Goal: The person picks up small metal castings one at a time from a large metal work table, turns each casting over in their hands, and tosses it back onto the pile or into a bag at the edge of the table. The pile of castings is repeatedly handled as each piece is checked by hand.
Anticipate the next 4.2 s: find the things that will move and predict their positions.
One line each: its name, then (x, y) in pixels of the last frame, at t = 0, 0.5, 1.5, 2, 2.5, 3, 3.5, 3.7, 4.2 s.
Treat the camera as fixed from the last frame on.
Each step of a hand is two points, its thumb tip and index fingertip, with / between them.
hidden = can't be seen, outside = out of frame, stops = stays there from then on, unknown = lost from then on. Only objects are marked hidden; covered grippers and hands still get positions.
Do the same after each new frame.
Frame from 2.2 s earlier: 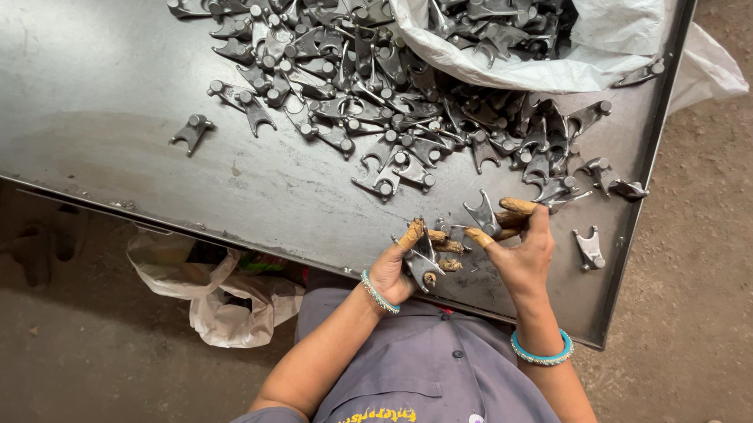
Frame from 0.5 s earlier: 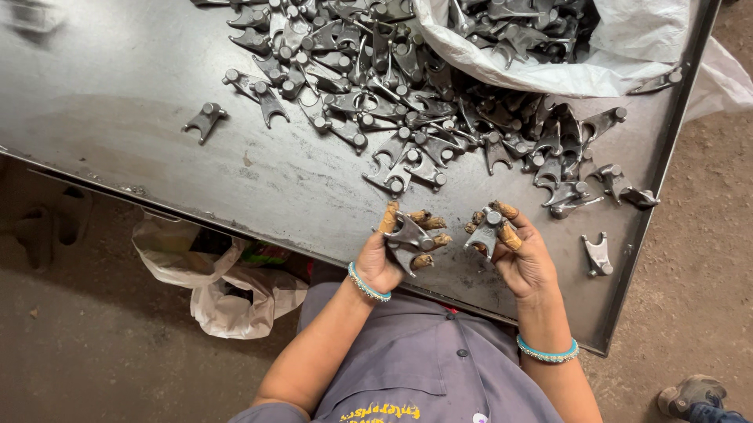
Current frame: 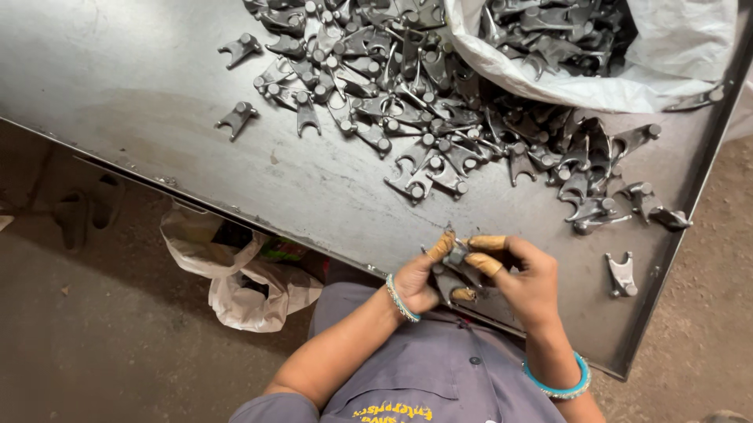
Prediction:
bunch of metal fork castings: (453, 277) (567, 13) hidden hidden hidden hidden hidden hidden hidden
metal fork casting: (237, 119) (237, 119) (299, 146) (331, 160) (404, 246) (395, 242) stops
metal fork casting: (240, 49) (240, 49) (223, 27) (305, 84) hidden hidden hidden hidden hidden
metal fork casting: (447, 180) (444, 176) (439, 170) (454, 204) (481, 249) (504, 250) (510, 256) (502, 255) (453, 262)
left hand: (443, 235)/(471, 243) outside (260, 83)/(240, 4) (323, 151)/(324, 87) (412, 222)/(386, 164) (452, 254)/(419, 200) (459, 253)/(452, 232) (469, 262)/(469, 244) (431, 242)/(451, 241)
right hand: (478, 257)/(482, 239) (549, 234)/(556, 218) (445, 193)/(452, 158) (450, 211)/(454, 196) (472, 259)/(499, 241) (501, 266)/(526, 245) (523, 264)/(513, 253) (516, 264)/(508, 251) (474, 271)/(482, 252)

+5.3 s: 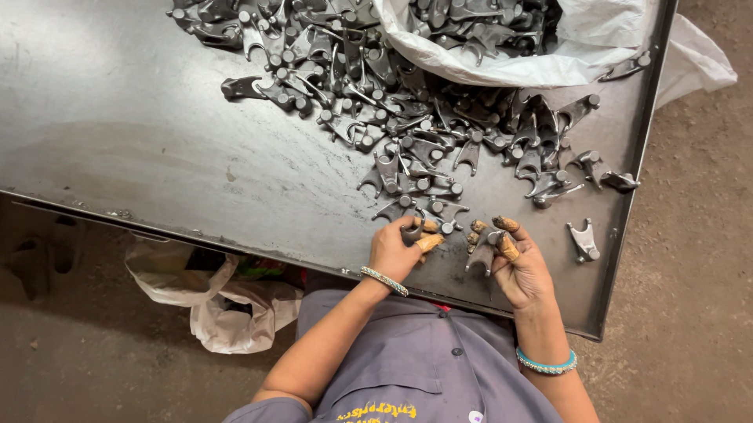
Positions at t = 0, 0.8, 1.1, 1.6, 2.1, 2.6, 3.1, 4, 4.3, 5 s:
metal fork casting: (411, 235) (430, 267) (418, 256) (359, 225) (396, 235) hidden hidden hidden hidden hidden
metal fork casting: (485, 251) (472, 236) (441, 250) hidden hidden hidden hidden hidden hidden hidden
metal fork casting: hidden (429, 223) (433, 229) (439, 239) (488, 236) (420, 242) hidden hidden hidden hidden
metal fork casting: hidden hidden hidden (454, 211) (454, 211) (454, 211) (454, 227) (470, 234) (465, 231) hidden
metal fork casting: hidden hidden hidden (441, 214) (441, 214) (441, 214) (441, 214) (441, 214) (441, 214) (436, 237)
bunch of metal fork castings: hidden hidden hidden hidden hidden (415, 249) (390, 236) (409, 247) (416, 248) (386, 221)
left hand: (436, 239)/(430, 230) (446, 242)/(455, 255) (411, 221)/(439, 235) (388, 235)/(384, 203) (419, 245)/(412, 220) (397, 214)/(434, 222) (385, 217)/(407, 201) (410, 234)/(426, 216) (410, 227)/(423, 221) (399, 237)/(401, 207)
right hand: (504, 237)/(500, 219) (495, 238)/(485, 239) (461, 250)/(466, 235) (436, 256)/(452, 240) (504, 233)/(494, 238) (463, 239)/(459, 230) (454, 240)/(456, 215) (490, 231)/(481, 209) (463, 236)/(465, 211) (442, 243)/(448, 223)

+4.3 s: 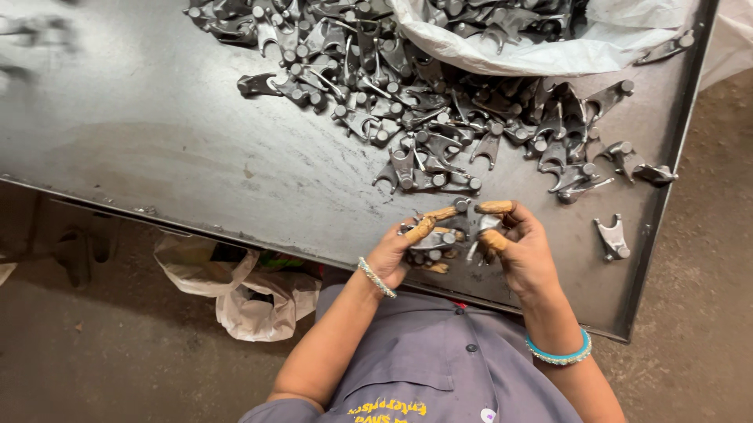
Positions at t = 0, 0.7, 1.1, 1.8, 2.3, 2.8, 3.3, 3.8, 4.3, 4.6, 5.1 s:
metal fork casting: (462, 215) (450, 237) (455, 242) (476, 231) (450, 232) (451, 225) hidden hidden hidden hidden hidden
bunch of metal fork castings: (432, 244) (400, 217) (402, 214) (412, 216) (428, 233) (427, 231) outside hidden hidden hidden hidden
metal fork casting: hidden hidden hidden (459, 184) (459, 184) (459, 184) (459, 184) (460, 217) (458, 225) (439, 221) (359, 184)
left hand: (426, 223)/(439, 217) (414, 234)/(417, 204) (409, 230)/(410, 200) (382, 201)/(423, 190) (416, 226)/(434, 212) (442, 231)/(451, 206) outside (440, 204)/(440, 184) (434, 218)/(433, 208) (418, 208)/(419, 205) (334, 161)/(350, 159)
right hand: (480, 234)/(483, 208) (459, 240)/(465, 219) (458, 257)/(467, 228) (488, 238)/(487, 223) (465, 244)/(477, 226) (453, 244)/(477, 216) (459, 198)/(475, 162) (467, 232)/(488, 204) (484, 223)/(466, 220) (461, 219)/(455, 211) (468, 195)/(471, 186)

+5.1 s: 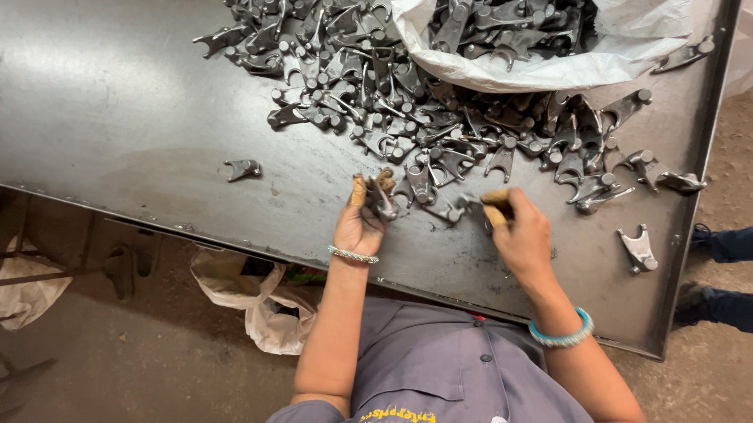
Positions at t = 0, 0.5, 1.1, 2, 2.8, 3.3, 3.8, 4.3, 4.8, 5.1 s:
metal fork casting: (476, 206) (488, 232) (492, 246) (487, 233) (398, 220) (414, 224) (423, 229) hidden hidden hidden
metal fork casting: (445, 210) (445, 210) (445, 210) hidden (477, 237) (494, 251) (501, 249) (486, 251) (427, 259) (422, 257)
metal fork casting: hidden hidden hidden (466, 208) (466, 208) (466, 208) (466, 208) (466, 208) (466, 208) (481, 220)
left hand: (356, 178)/(371, 177) (379, 173)/(383, 168) (415, 202)/(416, 206) (444, 222)/(466, 240) (427, 224)/(420, 198) (440, 235)/(441, 205) (450, 234)/(449, 219) (461, 231)/(477, 230) (444, 230)/(460, 218) (446, 247)/(451, 226)
right hand: (488, 209)/(491, 199) (487, 245)/(489, 218) (517, 250)/(520, 219) (506, 239)/(498, 230) (462, 247)/(475, 211) (509, 261)/(516, 231) (524, 255)/(523, 224) (506, 237)/(505, 226) (499, 216)/(487, 194) (501, 229)/(504, 201)

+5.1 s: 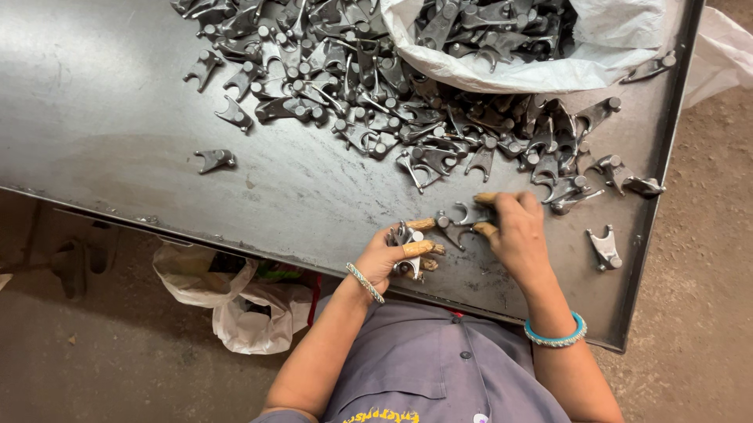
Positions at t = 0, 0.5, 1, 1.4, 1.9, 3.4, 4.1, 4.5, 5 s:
metal fork casting: (408, 253) (430, 247) (436, 246) hidden hidden hidden hidden hidden hidden
metal fork casting: (474, 214) (505, 233) (534, 227) (473, 239) (420, 234) hidden hidden hidden hidden
metal fork casting: (453, 230) (453, 230) (453, 230) (453, 230) (482, 214) hidden hidden hidden hidden
metal fork casting: hidden hidden hidden hidden hidden (479, 159) (473, 230) (506, 232) (492, 235)
left hand: (425, 244)/(430, 224) (446, 238)/(452, 218) (451, 232)/(456, 213) (440, 218)/(472, 215) (385, 201)/(432, 208) (513, 27)/outside (412, 185)/(411, 128) (435, 208)/(433, 164) (453, 228)/(458, 215)
right hand: (479, 227)/(482, 200) (498, 250)/(522, 234) (543, 236)/(530, 235) (489, 252)/(493, 241) (466, 222)/(483, 206) (487, 169)/(481, 148) (469, 244)/(488, 223) (523, 237)/(516, 230) (512, 242)/(506, 237)

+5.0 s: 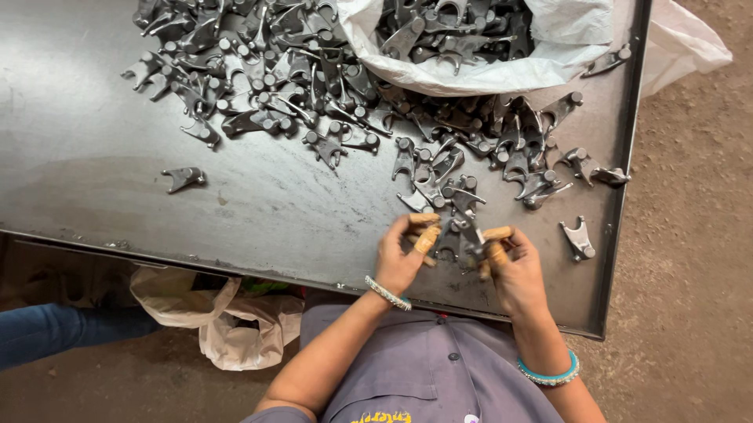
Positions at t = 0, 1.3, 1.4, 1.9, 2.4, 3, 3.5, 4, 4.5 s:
metal fork casting: (469, 235) (409, 232) (413, 236) hidden hidden hidden hidden hidden hidden
metal fork casting: hidden (490, 233) (485, 236) (423, 239) (417, 247) (425, 256) (436, 251) (422, 244) (427, 247)
metal fork casting: hidden (448, 247) (448, 247) (448, 247) (457, 248) (492, 237) (434, 239) (409, 228) (417, 231)
metal fork casting: (466, 194) (466, 194) (466, 194) (466, 194) (466, 194) (466, 194) (466, 194) (483, 208) (490, 238)
left hand: (431, 231)/(435, 218) (431, 234)/(429, 210) (433, 232)/(439, 215) (415, 220)/(424, 212) (423, 237)/(411, 217) (434, 249)/(428, 229) (415, 212)/(458, 227) (391, 209)/(430, 222) (405, 209)/(442, 224)
right hand: (489, 240)/(484, 236) (508, 237)/(501, 207) (499, 239)/(492, 209) (471, 245)/(459, 226) (465, 261)/(475, 237) (510, 247)/(497, 243) (476, 227)/(479, 218) (476, 216)/(483, 196) (510, 249)/(523, 219)

